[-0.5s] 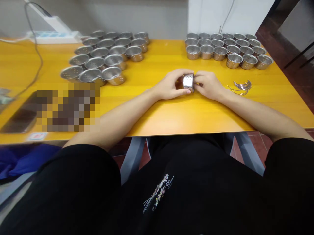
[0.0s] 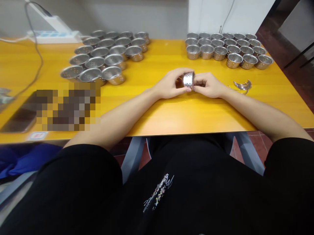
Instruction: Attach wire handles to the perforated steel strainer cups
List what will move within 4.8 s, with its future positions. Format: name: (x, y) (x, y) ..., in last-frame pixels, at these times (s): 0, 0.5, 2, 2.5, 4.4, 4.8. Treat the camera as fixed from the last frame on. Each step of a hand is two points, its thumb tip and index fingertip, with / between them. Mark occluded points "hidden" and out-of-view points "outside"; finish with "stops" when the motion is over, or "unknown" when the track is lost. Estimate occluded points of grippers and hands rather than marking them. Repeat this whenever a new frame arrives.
perforated steel strainer cup: (188, 81) (188, 82) (188, 81) (187, 81) (191, 72) (207, 64)
curved wire handle: (196, 80) (199, 74) (195, 81) (194, 83) hidden hidden
left hand: (191, 94)/(193, 72) (190, 95)/(192, 73) (191, 95)/(193, 72) (190, 95)/(192, 72) (189, 89)/(189, 69) (188, 88)/(188, 73)
right hand: (189, 91)/(194, 91) (188, 78)/(197, 77) (190, 87)/(199, 89) (192, 92)/(198, 93) (193, 79)/(194, 78) (210, 68)/(207, 67)

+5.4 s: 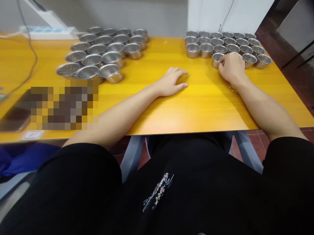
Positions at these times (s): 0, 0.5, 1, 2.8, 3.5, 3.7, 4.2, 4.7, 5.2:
perforated steel strainer cup: (132, 51) (132, 51) (132, 51) (132, 51) (132, 51) (132, 51) (132, 51) (136, 51) (159, 59)
left hand: (187, 87)/(187, 74) (187, 87)/(188, 76) (187, 87)/(187, 77) (187, 87)/(187, 78) (182, 82)/(182, 73) (173, 74)/(170, 63) (172, 67)/(161, 56) (160, 58)/(149, 59) (170, 62)/(164, 61)

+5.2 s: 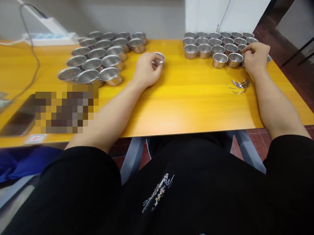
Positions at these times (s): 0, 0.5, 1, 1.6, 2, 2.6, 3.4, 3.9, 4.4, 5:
perforated steel strainer cup: (158, 61) (177, 73) (184, 82) stops
curved wire handle: hidden hidden hidden hidden hidden hidden (220, 83) (219, 81) (218, 78) (216, 78)
left hand: (168, 64)/(162, 62) (178, 68)/(175, 64) (182, 92)/(181, 63) (184, 97)/(185, 73) (184, 97)/(183, 78) stops
right hand: (248, 54)/(241, 52) (247, 54)/(239, 52) (242, 54)/(235, 53) (231, 80)/(231, 78) (232, 90)/(230, 86) (226, 88)/(219, 78) (224, 91)/(217, 82) (221, 91)/(214, 81) (224, 86)/(219, 76) (221, 88)/(219, 77)

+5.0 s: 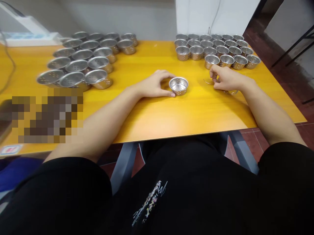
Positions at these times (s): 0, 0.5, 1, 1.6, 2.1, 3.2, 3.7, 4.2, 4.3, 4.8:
curved wire handle: (209, 80) (208, 74) (209, 74) (203, 73) (195, 83) (185, 82) (193, 79) (193, 83) stops
left hand: (177, 99)/(177, 81) (176, 99)/(177, 81) (176, 99)/(177, 81) (176, 99)/(177, 81) (177, 97)/(178, 71) (182, 81)/(174, 81) (183, 100)/(181, 70) (183, 98)/(182, 73) (182, 98)/(182, 74) (183, 98)/(183, 77)
right hand: (215, 89)/(212, 78) (212, 82)/(215, 74) (216, 82)/(216, 73) (212, 82)/(213, 73) (196, 92)/(197, 80) (186, 86)/(192, 86) (190, 75)/(195, 77) (191, 79)/(197, 80) (192, 77)/(197, 81) (196, 85)/(199, 89)

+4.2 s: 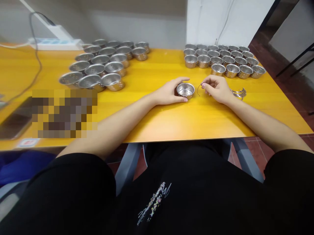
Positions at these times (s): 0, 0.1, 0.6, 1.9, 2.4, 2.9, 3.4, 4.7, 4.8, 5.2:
curved wire handle: (199, 89) (199, 89) (199, 89) (191, 84) (188, 85) (198, 75) (198, 76) (198, 83) (199, 82) (204, 77)
left hand: (189, 103)/(189, 80) (188, 103)/(189, 81) (188, 103)/(190, 83) (188, 89)/(183, 88) (187, 87)/(181, 86) (188, 102)/(186, 77) (187, 103)/(191, 77) stops
right hand: (198, 85)/(203, 87) (198, 84)/(203, 87) (202, 92)/(205, 95) (194, 87)/(193, 87) (186, 88)/(191, 91) (194, 79)/(192, 83) (192, 82)/(193, 84) (190, 87)/(192, 89) (190, 84)/(191, 88) (191, 70)/(196, 88)

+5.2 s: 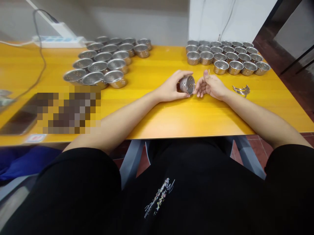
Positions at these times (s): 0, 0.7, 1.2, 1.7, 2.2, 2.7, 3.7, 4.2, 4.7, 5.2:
curved wire handle: (207, 74) (201, 78) (202, 78) (202, 80) (201, 82) (200, 80) (202, 76) (199, 76) (200, 77) (206, 83)
left hand: (190, 100)/(192, 75) (190, 99)/(190, 77) (189, 97)/(189, 75) (188, 97)/(189, 74) (187, 98)/(189, 74) (187, 98)/(189, 75) (187, 96)/(189, 75) stops
right hand: (193, 66)/(198, 85) (191, 77)/(196, 84) (196, 65)/(195, 86) (198, 62)/(199, 89) (201, 67)/(202, 90) (201, 72)/(199, 96) (195, 70)/(198, 86) (196, 75)/(197, 89) (194, 75)/(197, 89) (192, 74)/(196, 92)

